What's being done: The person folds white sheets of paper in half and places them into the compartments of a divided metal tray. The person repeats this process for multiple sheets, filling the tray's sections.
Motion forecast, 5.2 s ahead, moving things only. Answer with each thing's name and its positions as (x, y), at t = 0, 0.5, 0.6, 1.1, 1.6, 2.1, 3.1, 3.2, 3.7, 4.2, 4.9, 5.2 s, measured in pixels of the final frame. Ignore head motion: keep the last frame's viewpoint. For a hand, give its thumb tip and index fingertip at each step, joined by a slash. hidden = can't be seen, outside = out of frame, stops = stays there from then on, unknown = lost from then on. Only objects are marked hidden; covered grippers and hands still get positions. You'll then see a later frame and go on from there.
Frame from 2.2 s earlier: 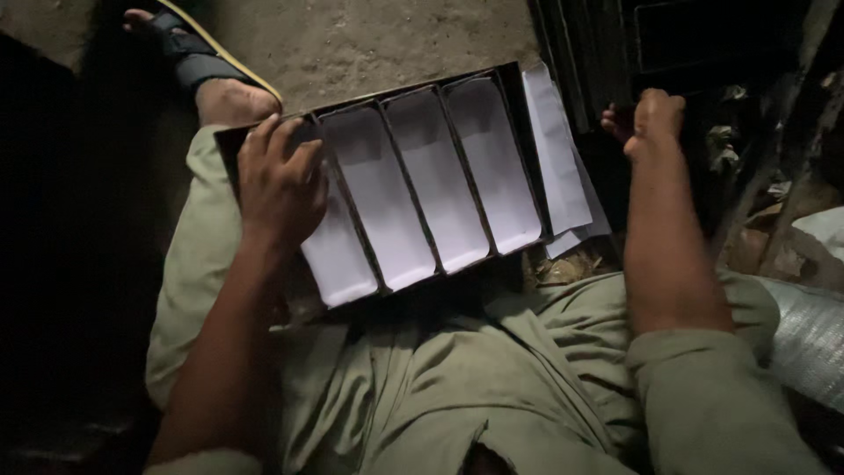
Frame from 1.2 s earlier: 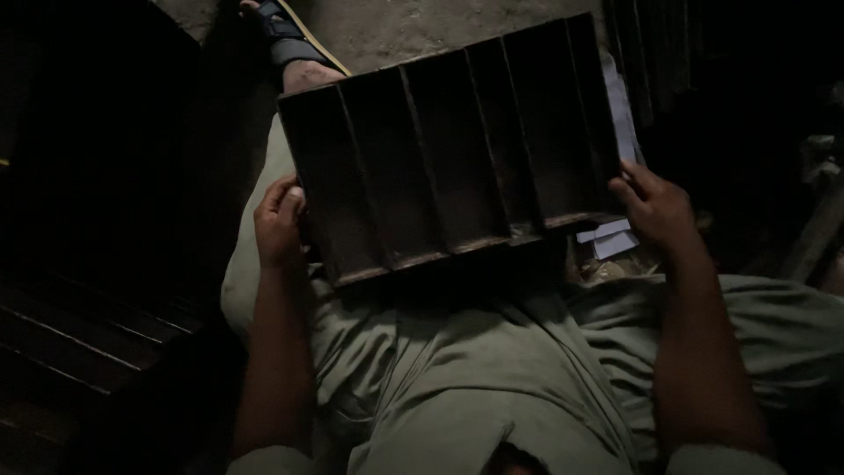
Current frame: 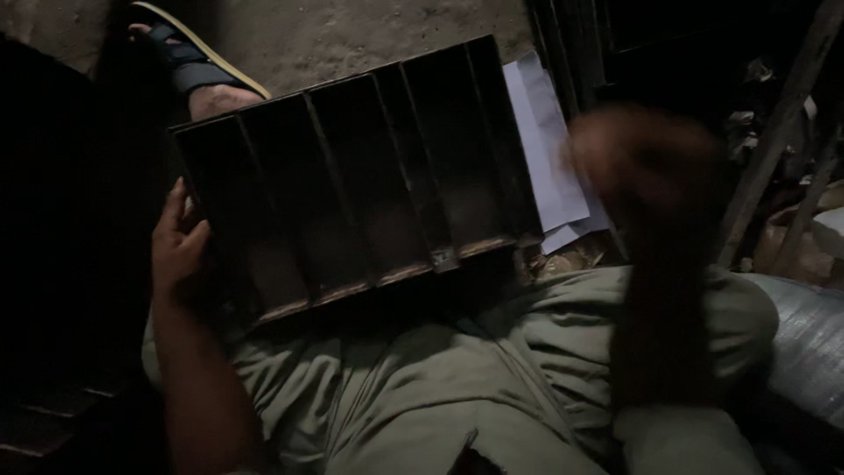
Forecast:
white paper sheet: (547, 142) (540, 134) (542, 136) (545, 120) (568, 149) (498, 221) (471, 220) (470, 184) (467, 177) (453, 144) (460, 158) (451, 161)
left hand: (207, 223)/(181, 180) (201, 213)/(179, 170) (200, 214)/(180, 170) (254, 192)/(239, 154) (481, 184)/(464, 168) (450, 140)/(459, 128) (455, 94)/(463, 90) (410, 49)/(413, 52) (450, 165)/(434, 127) (474, 245)/(461, 226) (454, 156)/(445, 144) (472, 277)/(456, 256)
right hand: (592, 178)/(586, 153) (517, 173)/(523, 173) (513, 175)/(519, 177) (528, 166)/(538, 167) (549, 153)/(557, 163) (545, 144)/(545, 131) (523, 192)/(535, 133) (513, 210)/(528, 138) (564, 244)/(511, 198) (487, 265)/(488, 240) (468, 294)/(452, 254) (644, 402)/(612, 384)

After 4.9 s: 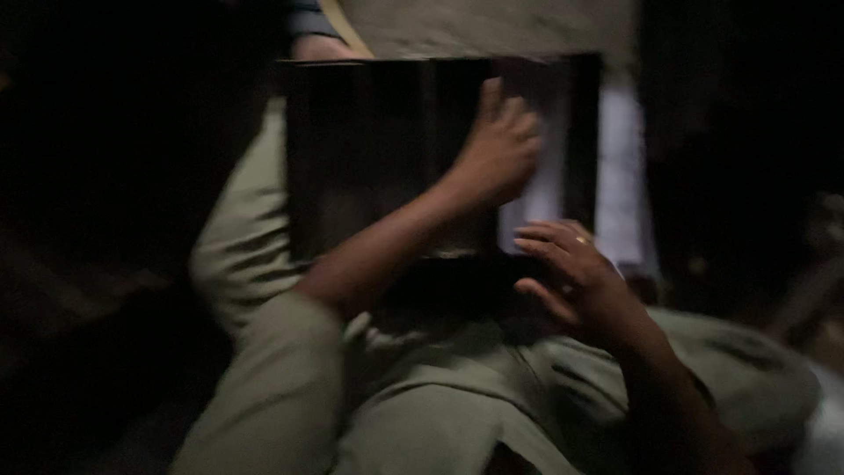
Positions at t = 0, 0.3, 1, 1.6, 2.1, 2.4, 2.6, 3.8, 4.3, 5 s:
white paper sheet: hidden (627, 176) (627, 176) (627, 176) (626, 169) (623, 160) (629, 169) (509, 220) (467, 247) (469, 183)
left hand: (531, 159)/(525, 146) (517, 279)/(505, 255) (521, 271)/(508, 247) (522, 268)/(509, 241) (519, 275)/(510, 242) (521, 272)/(511, 241) (524, 262)/(518, 238) (501, 155)/(501, 145) (507, 151)/(517, 148) (435, 100)/(447, 67)
right hand: (517, 290)/(511, 248) (698, 429)/(675, 400) (546, 231)/(550, 232) (596, 229)/(594, 229) (598, 221)/(594, 219) (604, 200)/(614, 202) (647, 173)/(646, 175) (585, 175)/(572, 171) (553, 176)/(547, 151) (522, 268)/(502, 225)

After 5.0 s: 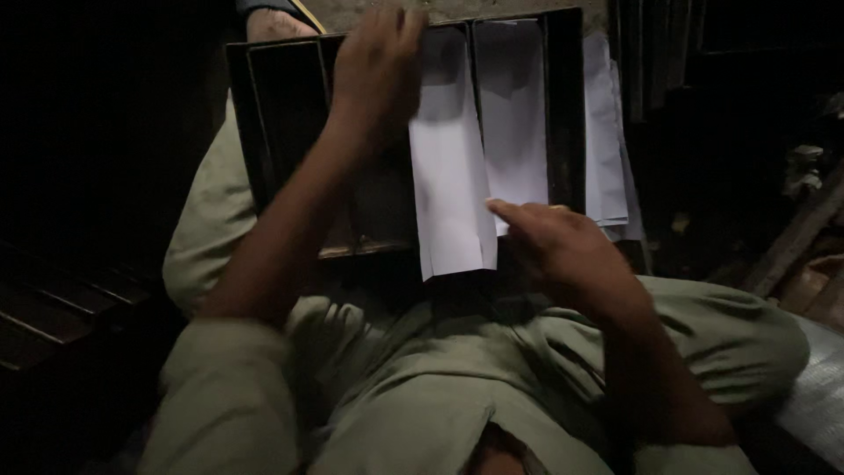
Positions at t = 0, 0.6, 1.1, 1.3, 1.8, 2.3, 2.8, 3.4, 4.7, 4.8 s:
white paper sheet: (448, 158) (441, 129) (448, 154) (449, 144) (443, 137) stops
white paper sheet: hidden hidden hidden (602, 135) (606, 136) (603, 111) (475, 115) (398, 189) (370, 167) (371, 161)
left hand: (402, 69)/(413, 30) (451, 233)/(430, 222) (447, 98)/(439, 83) (440, 139)/(433, 119) (455, 260)/(433, 246) (506, 254)/(494, 217) (466, 107)/(440, 45) (356, 80)/(338, 33) (368, 179)/(374, 148) (372, 249)/(380, 232)
right hand: (511, 243)/(486, 200) (457, 272)/(467, 229) (447, 275)/(433, 232) (475, 235)/(461, 202) (557, 183)/(564, 179) (587, 148)/(602, 161) (435, 233)/(448, 219) (461, 128)/(451, 108) (466, 235)/(435, 207) (451, 246)/(417, 229)

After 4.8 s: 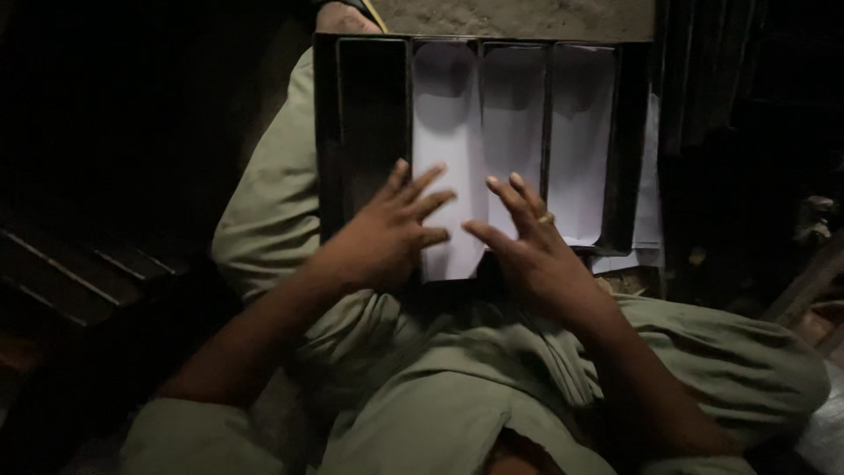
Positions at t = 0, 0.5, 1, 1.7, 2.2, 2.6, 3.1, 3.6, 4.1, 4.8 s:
white paper sheet: (447, 158) (448, 139) (450, 159) (445, 156) (438, 162) (444, 163) (428, 71) stops
white paper sheet: hidden hidden hidden (669, 186) (632, 165) (649, 155) (478, 170) (435, 219) (428, 185) (375, 163)
left hand: (422, 244)/(432, 228) (451, 236)/(434, 218) (448, 102)/(445, 81) (444, 106)/(435, 101) (433, 107)/(421, 110) (440, 106)/(436, 102) (448, 110)/(451, 112) (428, 110)/(430, 103) (398, 63)/(402, 57) (332, 220)/(376, 188)
right hand: (504, 250)/(474, 229) (446, 273)/(461, 235) (456, 258)/(433, 234) (704, 146)/(705, 116) (599, 198)/(603, 205) (650, 163)/(652, 174) (443, 251)/(450, 239) (485, 133)/(475, 128) (459, 182)/(478, 113) (438, 256)/(402, 232)

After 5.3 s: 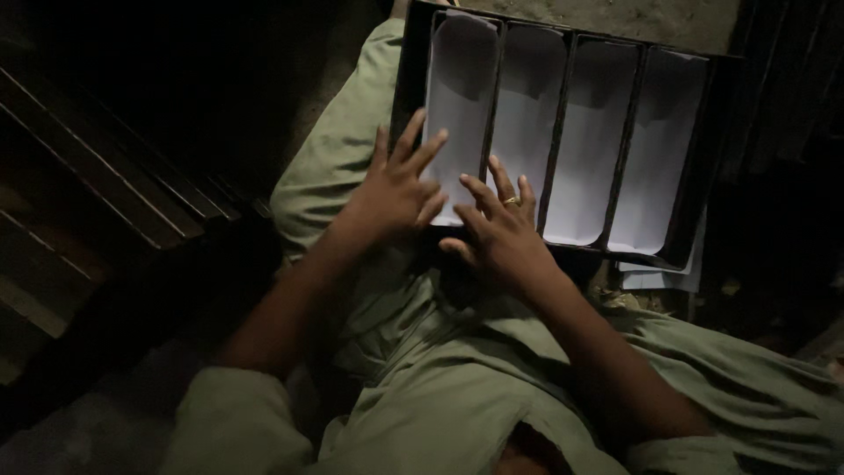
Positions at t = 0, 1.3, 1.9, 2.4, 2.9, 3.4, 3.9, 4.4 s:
dark four-compartment metal tray: (559, 137) (548, 131) (569, 119) outside hidden hidden hidden hidden
dark metal tray with yellow crumbs: hidden hidden hidden hidden hidden hidden outside (746, 173)
white paper sheet: (657, 150) (654, 150) (695, 146) outside hidden hidden hidden hidden
white paper sheet: (588, 142) (585, 140) (630, 132) outside hidden hidden hidden hidden
white paper sheet: (527, 121) (518, 127) (560, 110) outside hidden hidden hidden hidden
white paper sheet: (459, 119) (450, 116) (489, 90) outside hidden hidden hidden hidden
left hand: (441, 201)/(423, 196) (406, 113)/(435, 125) (412, 123)/(413, 79) outside outside (465, 158)/(487, 111) (498, 165)/(521, 120) (493, 63)/(503, 53)
right hand: (445, 245)/(457, 210) (684, 211)/(665, 207) (739, 222)/(721, 222) outside outside (751, 174)/(767, 170) (791, 152)/(813, 164) (736, 280)/(713, 264)

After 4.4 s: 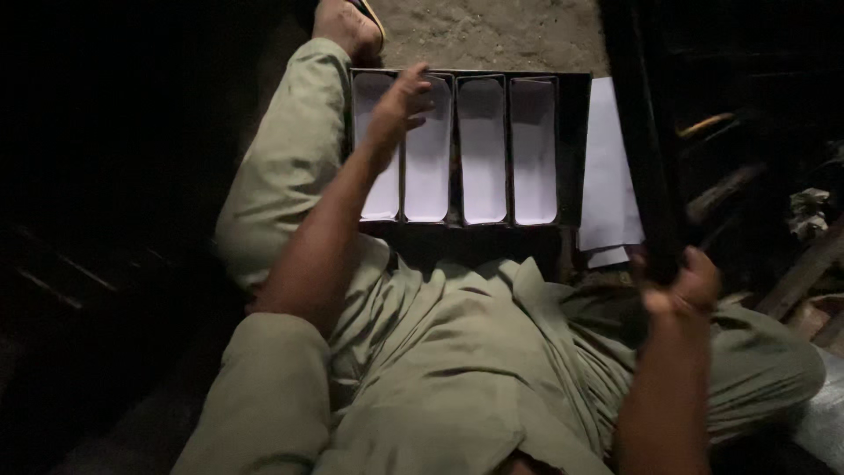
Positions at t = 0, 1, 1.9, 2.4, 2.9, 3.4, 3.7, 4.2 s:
dark metal tray with yellow crumbs: (679, 139) (465, 148) stops
white paper sheet: (609, 172) (609, 172) (609, 172) (609, 172) (618, 154) (614, 157) (619, 152) (625, 153)
left hand: (413, 76)/(426, 63) (366, 135)/(334, 114) (359, 135)/(342, 101) (452, 170)/(453, 131) (454, 170)/(449, 131) (494, 204)/(519, 158) (514, 235)/(533, 198) (514, 242)/(532, 195)
right hand: (688, 242)/(667, 231) (546, 207)/(568, 178) (449, 295)/(435, 272) (664, 165)/(662, 140) (586, 205)/(595, 201) (595, 194)/(601, 193) (593, 197)/(603, 194) (601, 183)/(614, 180)

